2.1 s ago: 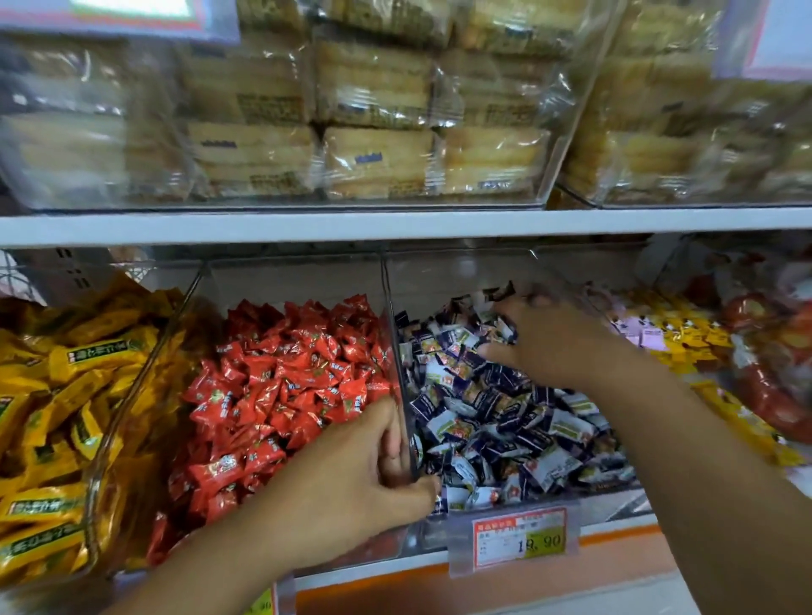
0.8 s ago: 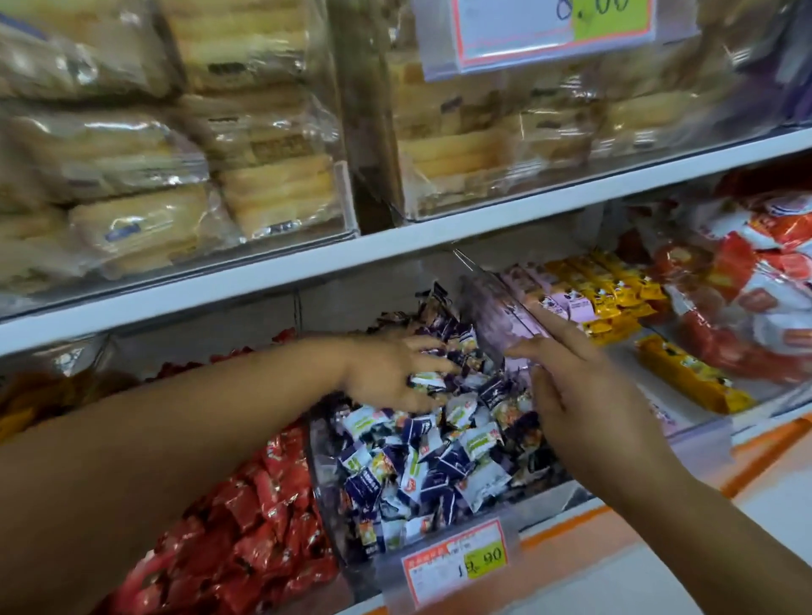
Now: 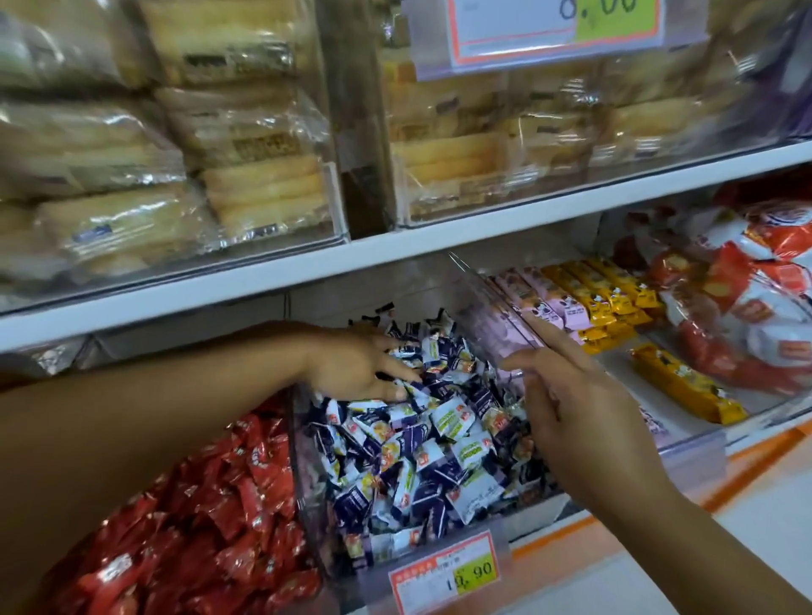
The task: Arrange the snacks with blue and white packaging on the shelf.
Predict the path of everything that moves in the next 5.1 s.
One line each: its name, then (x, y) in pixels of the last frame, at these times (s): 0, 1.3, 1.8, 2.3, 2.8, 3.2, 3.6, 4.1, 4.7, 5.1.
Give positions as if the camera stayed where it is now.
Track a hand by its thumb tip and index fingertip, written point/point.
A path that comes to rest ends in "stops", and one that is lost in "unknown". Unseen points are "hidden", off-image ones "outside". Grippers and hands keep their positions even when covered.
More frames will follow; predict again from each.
red wrapped candy: hidden hidden hidden hidden hidden (421, 341) (420, 342) (258, 324) hidden hidden
left hand: (405, 396)/(420, 377) (430, 401)/(436, 376) (469, 383)/(469, 345) (388, 381)/(399, 333) (412, 387)/(435, 358) (397, 359)/(439, 325) (418, 344)/(420, 343) (265, 320)/(275, 341) (402, 389)/(422, 376) (411, 383)/(415, 341)
right hand: (525, 378)/(497, 368) (526, 383)/(517, 324) (527, 382)/(524, 322) (532, 385)/(524, 327) (531, 384)/(524, 325) (532, 382)/(524, 325) (531, 379)/(524, 322) (532, 378)/(529, 322) stops

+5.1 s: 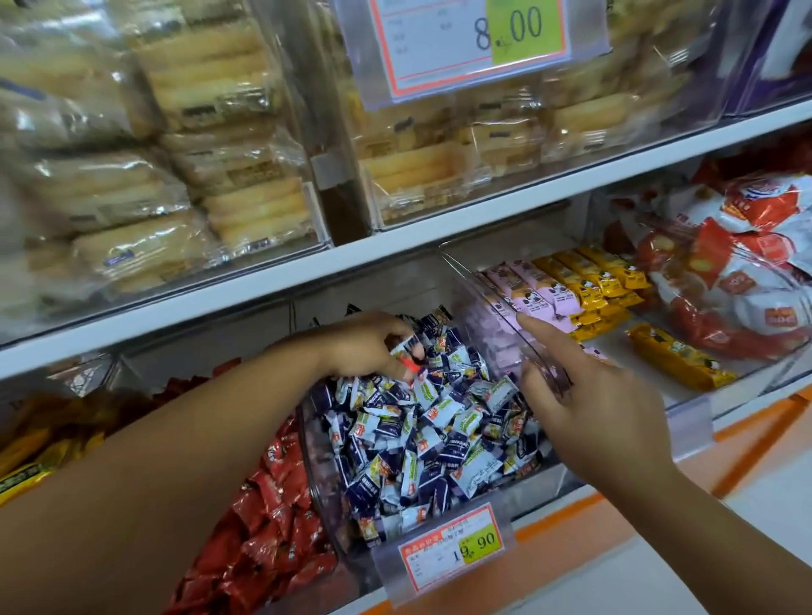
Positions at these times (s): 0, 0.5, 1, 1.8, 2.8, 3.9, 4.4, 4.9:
red wrapped candy: (410, 365) (387, 350) hidden hidden hidden hidden hidden hidden
left hand: (413, 377)/(416, 338) (396, 354)/(406, 308) (372, 373)/(373, 344) (360, 350)/(366, 319) (507, 438)/(509, 371) (477, 475)/(479, 424) (427, 446)/(451, 415) (482, 377)/(467, 339)

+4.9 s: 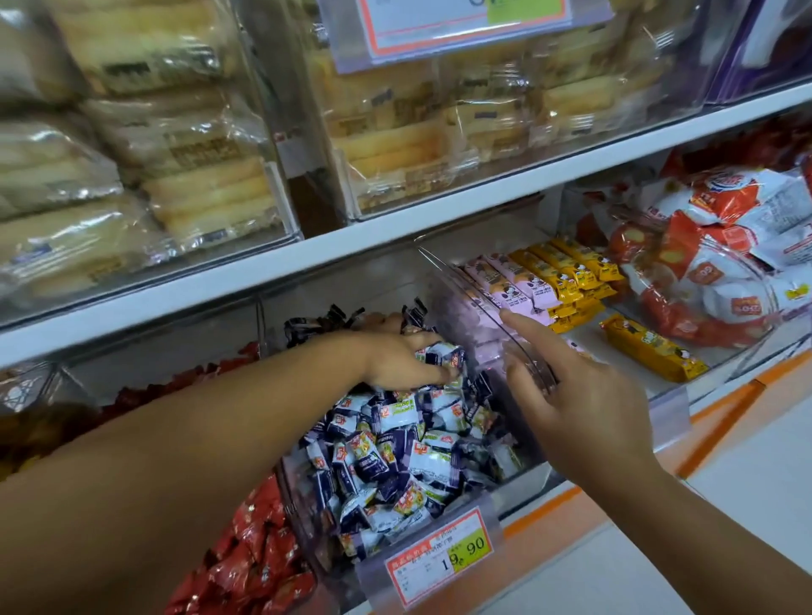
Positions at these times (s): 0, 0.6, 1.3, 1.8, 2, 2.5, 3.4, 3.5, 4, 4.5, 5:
red wrapped candy: hidden hidden hidden hidden hidden (397, 349) (391, 389) (398, 386) (384, 361) hidden hidden
left hand: (463, 375)/(445, 335) (427, 360)/(431, 337) (395, 384)/(411, 323) (384, 340)/(390, 316) (412, 391)/(421, 356) (404, 366)/(428, 329) (406, 384)/(418, 359) (399, 400)/(414, 366) (379, 365)/(400, 324) (333, 367)/(347, 340) (392, 399)/(413, 341)

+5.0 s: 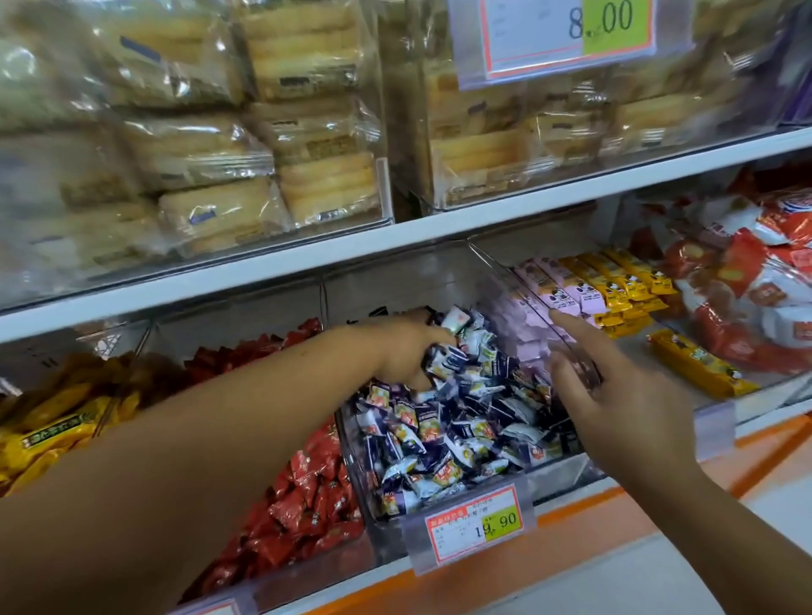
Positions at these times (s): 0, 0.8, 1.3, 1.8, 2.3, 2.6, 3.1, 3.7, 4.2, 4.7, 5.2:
left hand: (435, 385)/(459, 334) (474, 423)/(482, 354) (450, 376)/(475, 323) (437, 378)/(467, 333) (429, 366)/(441, 338) (363, 428)/(367, 346) (356, 458)/(358, 356) (362, 474)/(359, 352) (366, 474)/(359, 365) (358, 474)/(355, 353) (356, 478)/(356, 361)
right hand: (553, 358)/(551, 315) (557, 358)/(553, 312) (554, 357)/(551, 312) (553, 358)/(548, 313) (556, 356)/(551, 314) (397, 425)/(369, 360) (455, 426)/(447, 382) (428, 418)/(428, 387) (359, 366)/(349, 332) (415, 391)/(405, 367) (396, 368)/(399, 339)

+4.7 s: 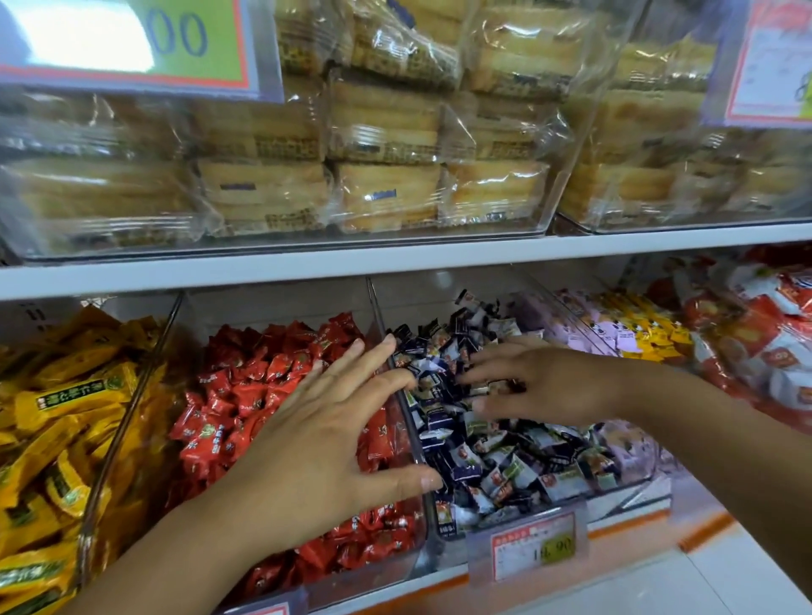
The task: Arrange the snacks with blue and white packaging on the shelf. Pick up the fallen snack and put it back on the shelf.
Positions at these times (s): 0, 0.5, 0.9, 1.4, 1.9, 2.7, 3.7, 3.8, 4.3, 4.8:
left hand: (447, 482)/(435, 356) (446, 485)/(437, 365) (451, 486)/(438, 364) (453, 487)/(435, 367) (448, 485)/(432, 360) (423, 554)/(410, 415) outside outside outside outside
right hand: (471, 402)/(451, 376) (436, 375)/(434, 347) (462, 504)/(416, 408) (482, 366)/(466, 332) (450, 331)/(451, 301) (476, 414)/(457, 378) outside outside outside (579, 568)/(621, 579)

